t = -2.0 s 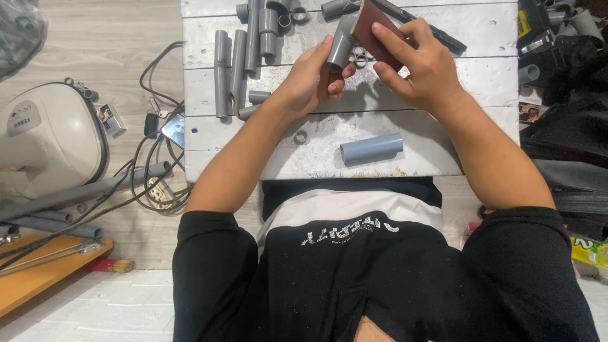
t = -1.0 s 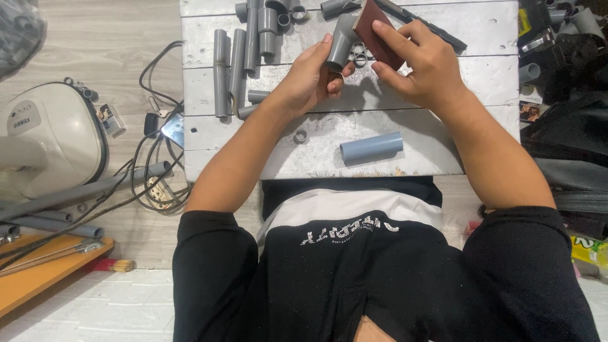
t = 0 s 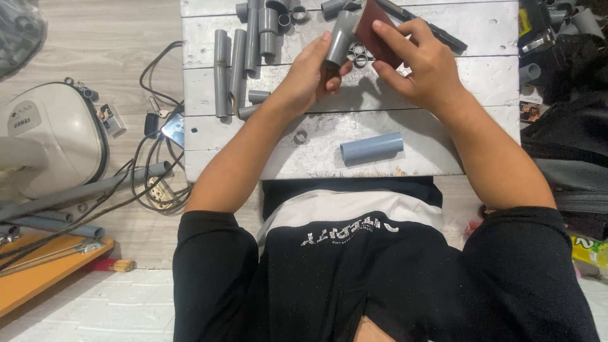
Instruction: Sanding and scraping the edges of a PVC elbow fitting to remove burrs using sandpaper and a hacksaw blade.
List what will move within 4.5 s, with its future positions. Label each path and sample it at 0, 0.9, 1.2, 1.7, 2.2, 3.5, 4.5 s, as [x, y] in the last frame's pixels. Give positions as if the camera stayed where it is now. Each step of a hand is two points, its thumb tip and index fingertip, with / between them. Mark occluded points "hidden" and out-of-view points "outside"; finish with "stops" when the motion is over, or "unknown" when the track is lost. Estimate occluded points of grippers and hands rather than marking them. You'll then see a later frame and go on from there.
grey PVC elbow fitting: [342, 37] [351, 33] [350, 37] [354, 41] [346, 37] [340, 52] [331, 43]
reddish-brown sandpaper block: [378, 33] [387, 29] [376, 38] [376, 38] [378, 37] [376, 45] [367, 45]
left hand: [329, 34]/[348, 43] [331, 32]/[345, 32] [329, 31]/[341, 25] [335, 38]/[347, 29] [339, 39]/[328, 15] [345, 48]/[341, 33] [334, 33]/[335, 38]
right hand: [376, 62]/[379, 25] [396, 52]/[390, 17] [383, 63]/[375, 28] [383, 63]/[376, 27] [382, 63]/[378, 26] [376, 72]/[376, 31] [371, 75]/[368, 36]

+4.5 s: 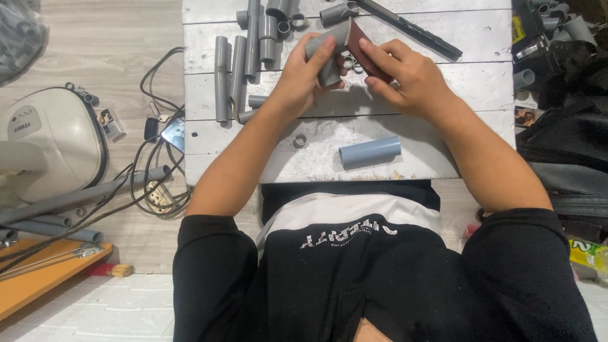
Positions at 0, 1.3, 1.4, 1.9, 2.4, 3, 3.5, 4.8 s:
grey PVC elbow fitting: [330, 49] [335, 56] [334, 56] [338, 59] [337, 58] [333, 54] [337, 59] [337, 61]
left hand: [332, 40]/[333, 44] [340, 45]/[337, 50] [339, 45]/[338, 49] [344, 51]/[342, 54] [342, 49]/[342, 55] [337, 45]/[336, 48] [342, 50]/[340, 57] [343, 51]/[342, 59]

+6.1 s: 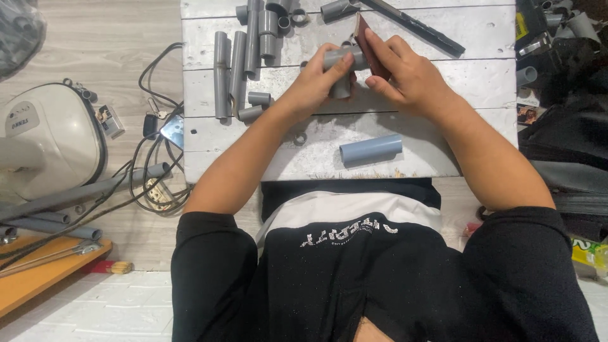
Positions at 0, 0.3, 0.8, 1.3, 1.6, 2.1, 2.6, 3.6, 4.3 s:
grey PVC elbow fitting: [344, 66] [336, 53] [337, 57] [339, 58] [337, 52] [333, 47] [344, 62] [328, 41] [319, 32]
left hand: [350, 55]/[349, 59] [340, 42]/[338, 49] [342, 45]/[343, 50] [344, 47]/[341, 55] [339, 41]/[338, 49] [336, 37]/[333, 43] [350, 55]/[345, 56] [332, 37]/[327, 38] [335, 48]/[308, 11]
right hand: [369, 80]/[370, 32] [367, 83]/[368, 35] [367, 83]/[368, 34] [368, 83]/[368, 34] [369, 81]/[368, 33] [368, 83]/[366, 35] [373, 78]/[372, 31] [373, 71]/[383, 15] [438, 38]/[435, 12]

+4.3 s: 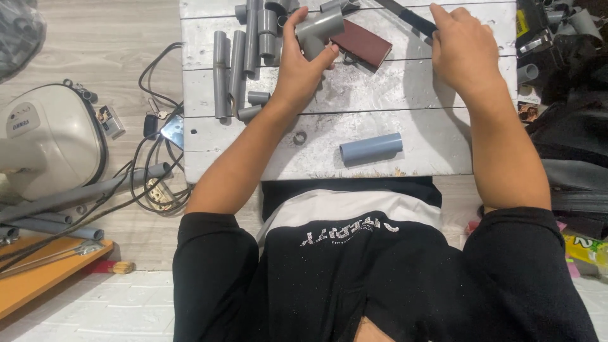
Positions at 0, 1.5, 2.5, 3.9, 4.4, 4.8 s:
grey PVC elbow fitting: [318, 30] [335, 17] [349, 25] [358, 37] stops
hacksaw blade with black handle: [410, 18] [306, 25] [303, 34] [303, 54] [305, 50] [301, 44]
left hand: [334, 47]/[307, 9] [322, 30]/[333, 58] [336, 36]/[349, 54] [339, 36]/[343, 62] [339, 35]/[342, 64] [336, 32]/[339, 63]
right hand: [438, 36]/[435, 10] [383, 55]/[393, 53] [376, 59]/[392, 53] [375, 63]/[397, 55] [375, 63]/[393, 55] [374, 62]/[389, 54]

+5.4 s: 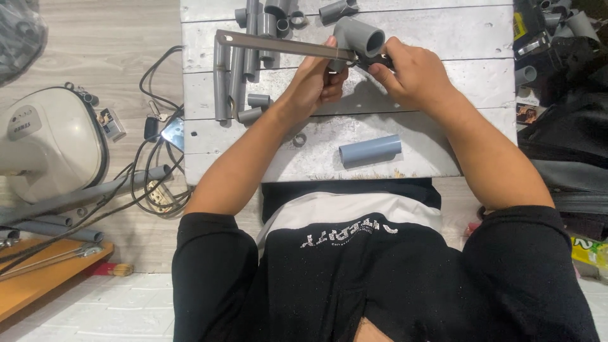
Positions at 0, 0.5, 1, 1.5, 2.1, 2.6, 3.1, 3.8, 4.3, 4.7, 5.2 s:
grey PVC elbow fitting: [355, 39] [356, 39] [356, 41] [356, 42] [357, 42] [345, 29] [390, 28] [420, 41] [405, 39] [365, 33] [341, 16]
hacksaw blade with black handle: [302, 48] [303, 49] [305, 47] [305, 48] [305, 49] [306, 46] [363, 51] [402, 53] [376, 51] [326, 52] [323, 39]
left hand: [336, 37]/[338, 69] [337, 38]/[338, 69] [338, 41]/[341, 69] [339, 41]/[341, 69] [339, 42]/[342, 67] [323, 33]/[338, 66] [368, 32]/[367, 68] [401, 51]/[399, 74] [389, 49]/[384, 69] [345, 34]/[355, 68] [327, 23]/[332, 52]
right hand: [372, 66]/[387, 58] [372, 66]/[388, 58] [374, 66]/[377, 55] [374, 67]/[373, 57] [374, 67]/[373, 58] [375, 66]/[387, 64] [425, 78]/[427, 80] [456, 88]/[467, 94] [428, 80]/[437, 74] [386, 73]/[387, 62] [386, 54]/[401, 54]

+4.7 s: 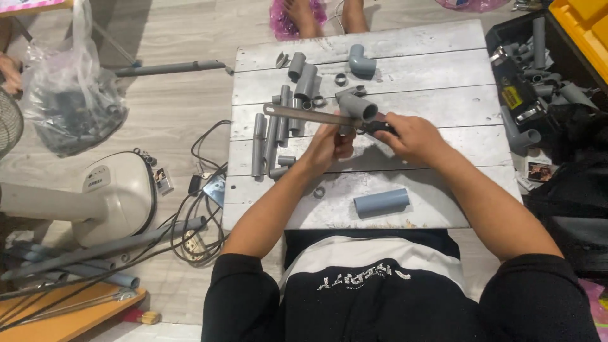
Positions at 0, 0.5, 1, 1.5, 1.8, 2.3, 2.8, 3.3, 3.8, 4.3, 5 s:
grey PVC elbow fitting: [355, 108] [336, 98] [326, 93] [351, 105] [326, 88] [351, 106] [334, 91] [342, 97] [326, 85] [326, 86] [349, 100]
hacksaw blade with black handle: [328, 119] [325, 109] [321, 106] [312, 118] [322, 100] [305, 119] [311, 105] [309, 104] [319, 96] [321, 97] [308, 109]
left hand: [341, 109]/[350, 133] [325, 103]/[331, 123] [322, 109]/[324, 120] [338, 108]/[346, 129] [319, 96]/[324, 118] [340, 115]/[345, 131] [321, 102]/[334, 112] [331, 107]/[338, 122] [314, 99]/[329, 115] [316, 100]/[326, 111] [331, 104]/[342, 120]
right hand: [378, 134]/[379, 125] [376, 120]/[390, 119] [374, 115]/[388, 111] [367, 123]/[370, 117] [373, 113]/[387, 113] [365, 123]/[371, 117] [367, 118]/[372, 115] [365, 119]/[374, 115] [375, 110]/[388, 108] [379, 108]/[394, 106] [368, 116]/[372, 109]

